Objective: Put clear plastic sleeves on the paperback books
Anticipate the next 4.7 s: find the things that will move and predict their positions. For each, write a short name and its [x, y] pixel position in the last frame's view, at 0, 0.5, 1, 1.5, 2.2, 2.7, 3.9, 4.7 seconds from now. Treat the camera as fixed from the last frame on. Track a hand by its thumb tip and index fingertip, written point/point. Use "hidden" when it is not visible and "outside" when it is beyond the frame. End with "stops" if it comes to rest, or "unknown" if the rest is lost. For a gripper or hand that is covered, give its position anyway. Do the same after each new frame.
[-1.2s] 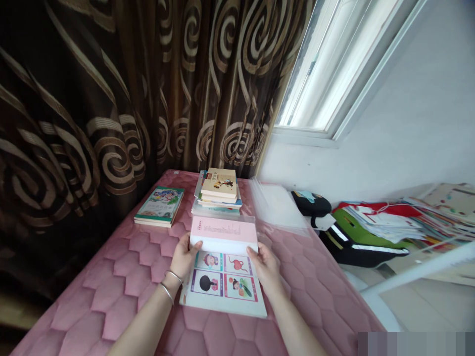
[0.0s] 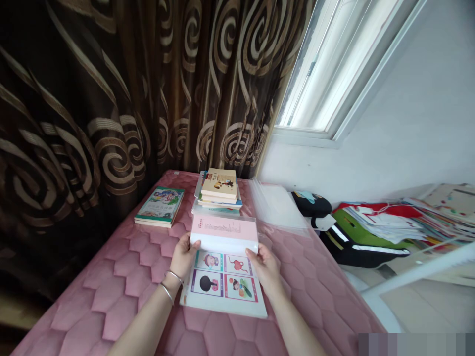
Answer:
left hand: [201, 241]/[199, 234] [202, 241]/[200, 236] [203, 242]/[200, 237] [202, 241]/[200, 239] [202, 242]/[199, 241] [202, 241]/[201, 241] [194, 242]/[190, 230] [224, 322]/[232, 304]
right hand: [247, 249]/[247, 244] [247, 249]/[248, 246] [247, 248]/[247, 246] [248, 248]/[246, 249] [249, 247]/[247, 251] [249, 248]/[246, 250] [251, 245]/[248, 250] [253, 248]/[252, 257]

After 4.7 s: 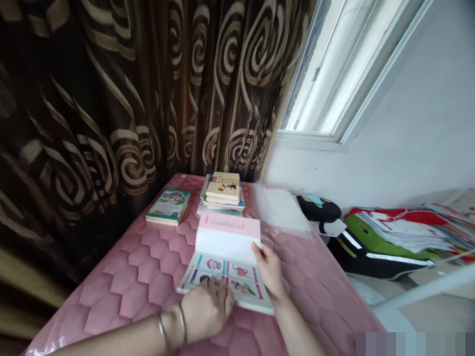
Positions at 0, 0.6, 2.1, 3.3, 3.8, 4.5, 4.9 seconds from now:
pink paperback picture book: [226, 264] [222, 286] stops
clear plastic book sleeve: [229, 225] [224, 238] stops
left hand: [224, 307]/[232, 293] [190, 248]/[189, 247] [223, 249]/[221, 234] [212, 245]/[216, 230] [225, 254]/[225, 235] [210, 241]/[210, 230] [224, 251]/[222, 235]
right hand: [253, 245]/[253, 253] [249, 250]/[255, 261] [243, 251]/[242, 246] [235, 246]/[242, 236] [216, 241]/[219, 232] [235, 246]/[242, 236] [226, 244]/[231, 234]

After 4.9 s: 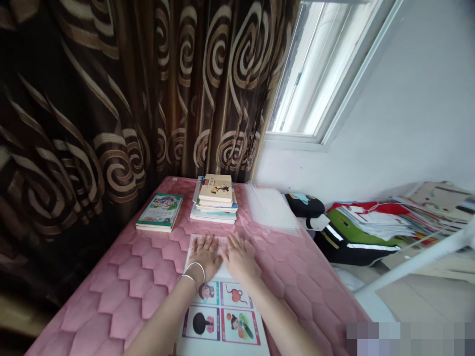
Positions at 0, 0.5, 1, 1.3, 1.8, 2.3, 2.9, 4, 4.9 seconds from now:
left hand: [218, 256]/[216, 239] [215, 254]/[210, 237] [220, 274]/[218, 253] [227, 278]/[222, 260] [228, 281]/[223, 263] [228, 281]/[223, 263] [227, 281]/[222, 263] [228, 277]/[222, 259] [249, 287]/[243, 265]
right hand: [220, 248]/[225, 238] [224, 249]/[230, 239] [228, 251]/[232, 241] [208, 245]/[214, 243] [191, 236]/[202, 229] [188, 236]/[201, 222] [189, 236]/[199, 227] [210, 250]/[211, 236] [242, 256]/[241, 238]

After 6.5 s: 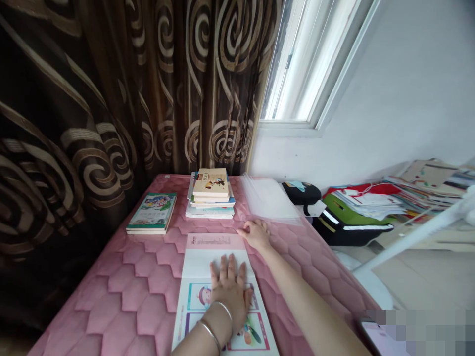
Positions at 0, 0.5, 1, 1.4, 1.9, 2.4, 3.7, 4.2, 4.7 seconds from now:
pink paperback picture book: [219, 292] [219, 292] [221, 294] [220, 294] [220, 292] [221, 293] [234, 264] stops
clear plastic book sleeve: [216, 241] [213, 242] [216, 244] [214, 244] [214, 243] [214, 244] [266, 255] [269, 262] [271, 256]
left hand: [253, 286]/[244, 263] [251, 286]/[237, 261] [220, 257]/[215, 238] [204, 251]/[199, 234] [204, 250]/[198, 233] [203, 252]/[194, 235] [199, 281]/[209, 284] [185, 266]/[193, 263] [192, 262]/[189, 253]
right hand: [239, 231]/[244, 230] [232, 251]/[231, 237] [231, 251]/[232, 237] [228, 250]/[231, 236] [220, 248]/[225, 236] [222, 246]/[227, 235] unknown

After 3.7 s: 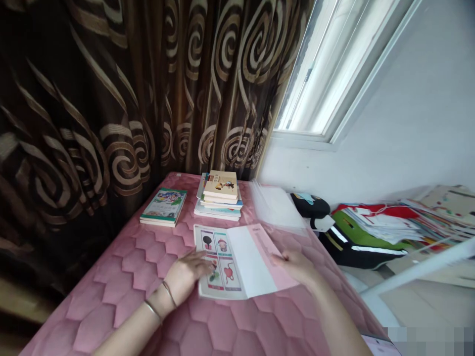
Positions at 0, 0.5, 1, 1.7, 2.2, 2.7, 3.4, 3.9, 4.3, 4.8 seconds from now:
pink paperback picture book: [239, 260] [241, 264] [241, 263] [217, 262] [218, 263] [222, 263] [226, 273] [227, 271] stops
clear plastic book sleeve: [270, 255] [272, 263] [275, 258] [217, 260] [218, 261] [222, 261] [226, 272] [227, 269] stops
left hand: [205, 270]/[214, 275] [192, 256]/[200, 255] [198, 254]/[196, 245] [190, 248]/[197, 245] [196, 254]/[198, 243] [199, 253]/[203, 249] [203, 261]/[207, 262] [202, 261]/[205, 262] stops

